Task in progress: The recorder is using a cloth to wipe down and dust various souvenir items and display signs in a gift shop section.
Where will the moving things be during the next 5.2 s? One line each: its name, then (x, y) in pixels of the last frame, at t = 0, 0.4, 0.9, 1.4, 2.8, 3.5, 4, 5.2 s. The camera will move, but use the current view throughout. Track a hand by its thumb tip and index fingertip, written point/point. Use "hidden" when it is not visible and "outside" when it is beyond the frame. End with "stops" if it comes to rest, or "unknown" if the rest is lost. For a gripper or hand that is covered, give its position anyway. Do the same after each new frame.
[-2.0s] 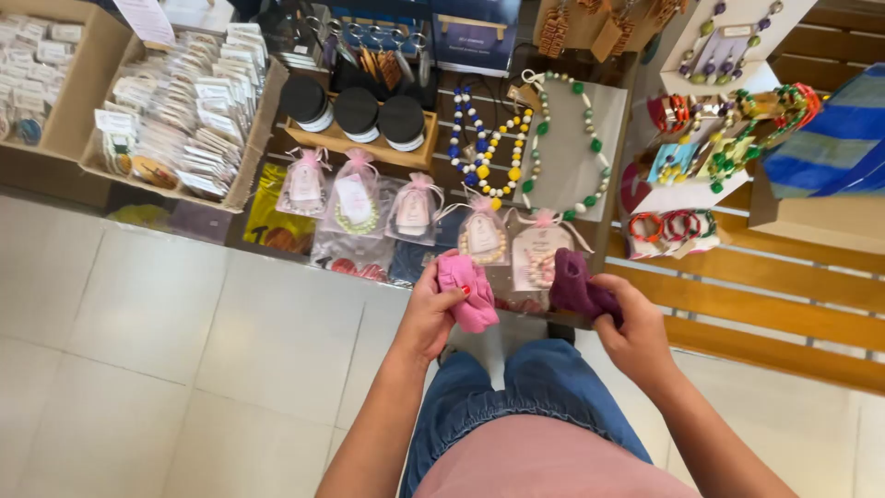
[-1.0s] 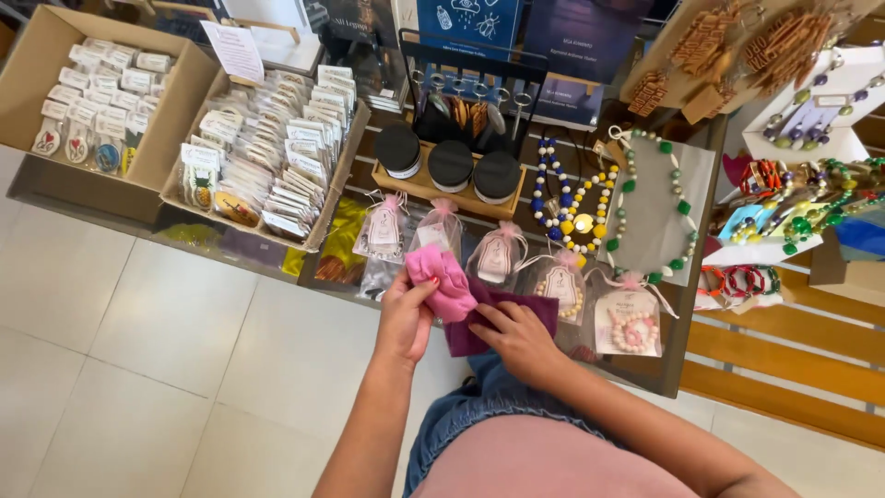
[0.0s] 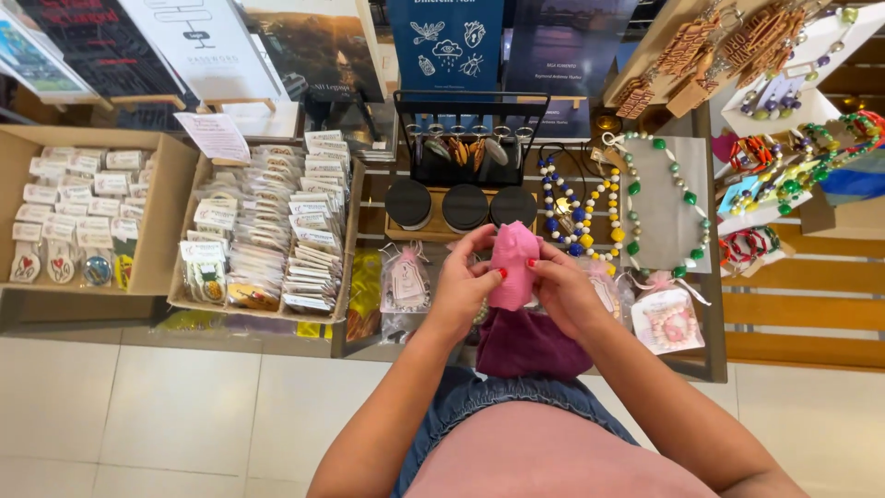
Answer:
pink cloth: (513, 264) (514, 272) (547, 199) (499, 202) (579, 218) (591, 220) (564, 216) (608, 232)
black-lidded candle jar: (513, 208) (513, 208) (513, 208) (507, 217) (508, 230) (501, 225) (517, 245) (527, 203)
left hand: (502, 273)/(496, 229) (510, 266)/(511, 246) (497, 257)/(497, 244) (483, 264)/(483, 253) (465, 214)/(507, 194) (451, 211)/(502, 199) (508, 257)/(519, 208) (522, 229)/(516, 181)
right hand: (531, 262)/(515, 239) (515, 277)/(516, 245) (551, 215)/(553, 193) (498, 236)/(503, 186) (586, 234)/(598, 202) (594, 237)/(604, 209) (563, 243)/(564, 210) (619, 235)/(619, 206)

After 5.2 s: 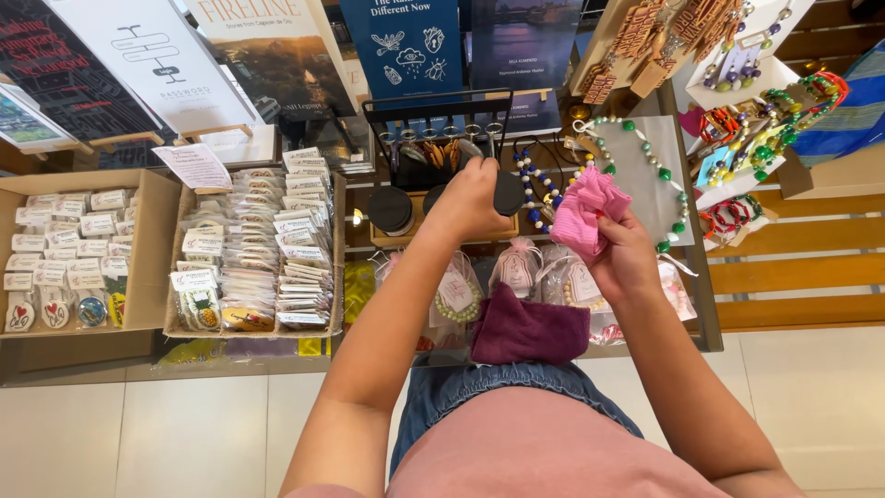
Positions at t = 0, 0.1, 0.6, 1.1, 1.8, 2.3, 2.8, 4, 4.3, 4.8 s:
pink cloth: (588, 212) (594, 211) (598, 218) (582, 219) (537, 210) (442, 210) (491, 193) (569, 196) (578, 200) (579, 208)
black-lidded candle jar: (434, 202) (434, 202) (444, 204) (454, 206) (442, 205) (421, 191) (437, 186) (442, 204) (444, 209) (443, 212)
left hand: (505, 220)/(494, 174) (502, 217)/(492, 176) (493, 231)/(488, 184) (451, 233)/(450, 190) (444, 230)/(447, 178) (464, 233)/(453, 171) (466, 213)/(447, 150) (437, 231)/(453, 179) (435, 233)/(456, 185) (432, 231)/(462, 189)
right hand: (598, 214)/(595, 186) (603, 214)/(601, 186) (608, 220)/(606, 192) (592, 221)/(589, 196) (547, 212)/(540, 188) (465, 217)/(438, 201) (488, 187)/(475, 164) (581, 195)/(572, 176) (590, 200)/(583, 182) (589, 210)/(581, 192)

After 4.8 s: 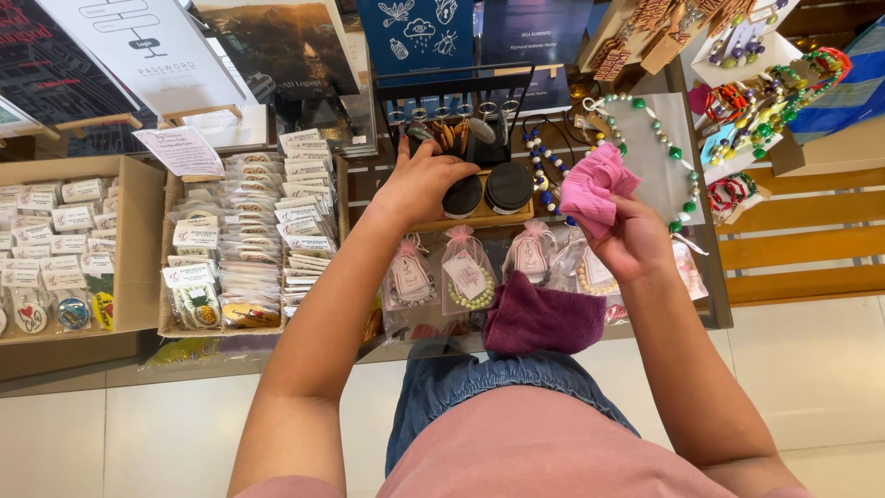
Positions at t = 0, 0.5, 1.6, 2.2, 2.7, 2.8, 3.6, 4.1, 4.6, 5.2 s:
pink cloth: (596, 188) (583, 197) (371, 202) (430, 164) (453, 196) (476, 187) (536, 190) (548, 200) (530, 228) (464, 283)
black-lidded candle jar: hidden hidden (368, 177) (377, 180) (389, 177) (391, 181) (403, 195) stops
left hand: (444, 215)/(475, 171) (454, 217)/(478, 159) (396, 209)/(368, 164) (401, 205)/(371, 151) (411, 204)/(384, 150) (412, 207)/(386, 155) (411, 223)/(397, 171) (411, 226)/(390, 157) (385, 254)/(381, 227) (415, 281)/(401, 270)
right hand: (607, 189)/(598, 172) (594, 199)/(586, 180) (391, 223)/(358, 201) (435, 171)/(415, 160) (471, 189)/(458, 173) (496, 183)/(485, 163) (559, 187)/(548, 167) (571, 197)/(560, 179) (553, 221)/(536, 198) (475, 290)/(461, 263)

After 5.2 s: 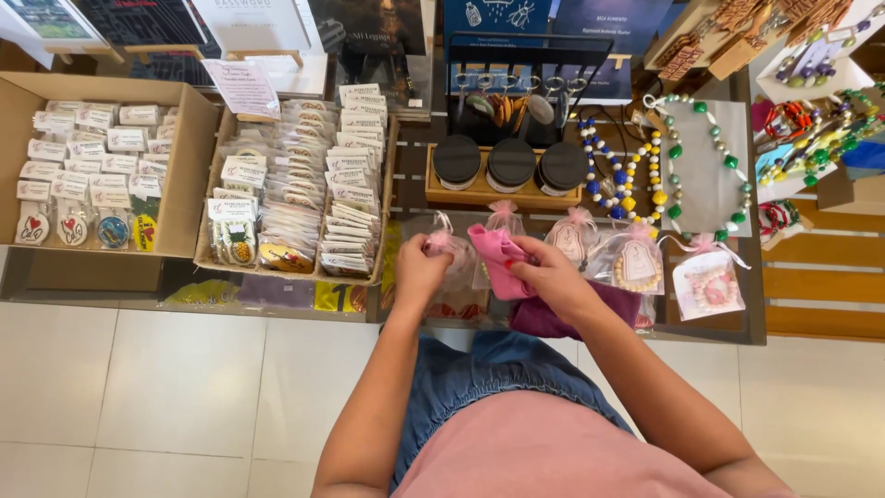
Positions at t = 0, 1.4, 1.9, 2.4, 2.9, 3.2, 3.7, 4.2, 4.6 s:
pink cloth: (501, 261) (508, 243) (567, 262) (557, 285) (578, 319) (554, 335) (470, 324) (512, 234) (494, 236)
dark purple cloth: (570, 313) (570, 313) (570, 313) (570, 313) (570, 313) (531, 305) (451, 304) (469, 311) (469, 311)
pink organza pouch with green bracelet: (503, 221) (503, 221) (503, 221) (498, 242) (509, 239) (497, 224) (451, 206) (474, 232) (473, 210)
left hand: (447, 256)/(434, 242) (441, 246)/(445, 229) (441, 235)/(446, 215) (504, 253)/(487, 207) (504, 243)/(494, 212) (497, 233)/(493, 213) (459, 214)/(459, 200) (478, 212)/(484, 200) (465, 197)/(479, 192)
right hand: (511, 269)/(499, 242) (522, 256)/(519, 226) (580, 273)/(582, 241) (570, 291)/(567, 268) (595, 319)/(584, 293) (566, 330)/(552, 307) (479, 316)/(466, 296) (525, 255)/(530, 228) (498, 264)/(482, 245)

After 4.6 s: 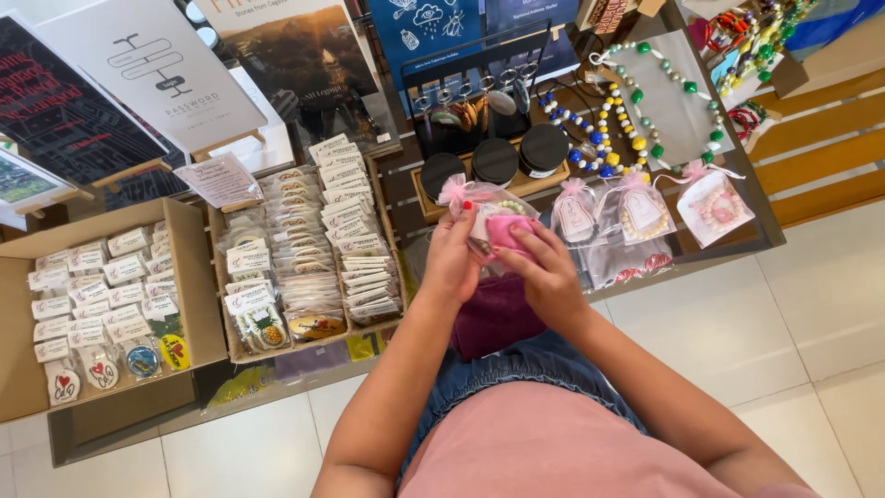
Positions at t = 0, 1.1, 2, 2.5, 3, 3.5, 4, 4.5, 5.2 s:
pink cloth: (509, 234) (568, 237) (558, 231) (613, 231) (607, 247) (596, 202) (636, 223) (650, 228) (676, 220)
pink organza pouch with green bracelet: (487, 219) (528, 236) (519, 234) stops
pink organza pouch with black bracelet: (574, 212) (574, 212) (574, 212) (578, 204) (591, 209) (570, 180) (601, 205) (580, 215) (578, 210)
left hand: (467, 206)/(478, 198) (523, 220)/(514, 215) (502, 238)/(495, 212) (578, 234)/(565, 190) (590, 220)/(575, 200) (572, 181)/(585, 175) (593, 189)/(602, 178) (578, 201)/(584, 191) (573, 210)/(561, 186)
right hand: (521, 258)/(502, 246) (558, 247)/(565, 223) (565, 242)/(561, 221) (617, 234)/(623, 208) (609, 246)/(606, 220) (604, 234)/(598, 201) (652, 201)/(637, 173) (649, 221)/(647, 200) (680, 211)/(682, 193)

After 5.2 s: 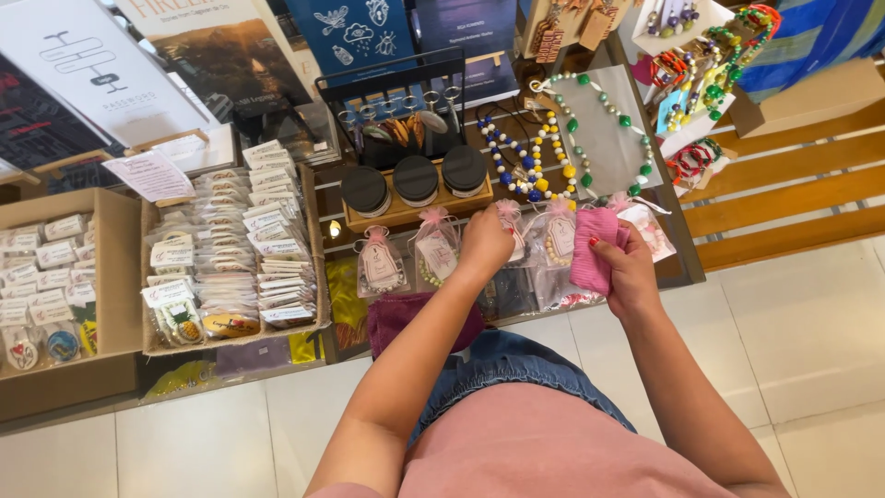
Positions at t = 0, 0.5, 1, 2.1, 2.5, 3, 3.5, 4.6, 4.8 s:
pink cloth: (593, 249) (511, 294) (471, 309) (380, 365) (386, 345) (352, 333) (362, 329) (373, 332) (387, 330)
dark purple cloth: (419, 322) (419, 322) (413, 330) (258, 380) (260, 369) (274, 371) (202, 380) (66, 392) (27, 398)
left hand: (503, 231)/(495, 206) (457, 281)/(454, 272) (450, 362)/(435, 307) (282, 405)/(270, 371) (299, 389)/(275, 356) (295, 397)/(295, 362) (231, 406)/(221, 371) (129, 404)/(86, 370) (77, 405)/(53, 384)
right hand: (596, 240)/(601, 222) (500, 298)/(505, 269) (462, 329)/(465, 301) (372, 367)/(377, 347) (379, 339)/(387, 314) (333, 319)/(351, 300) (349, 311)/(357, 302) (364, 311)/(376, 300) (384, 313)/(404, 297)

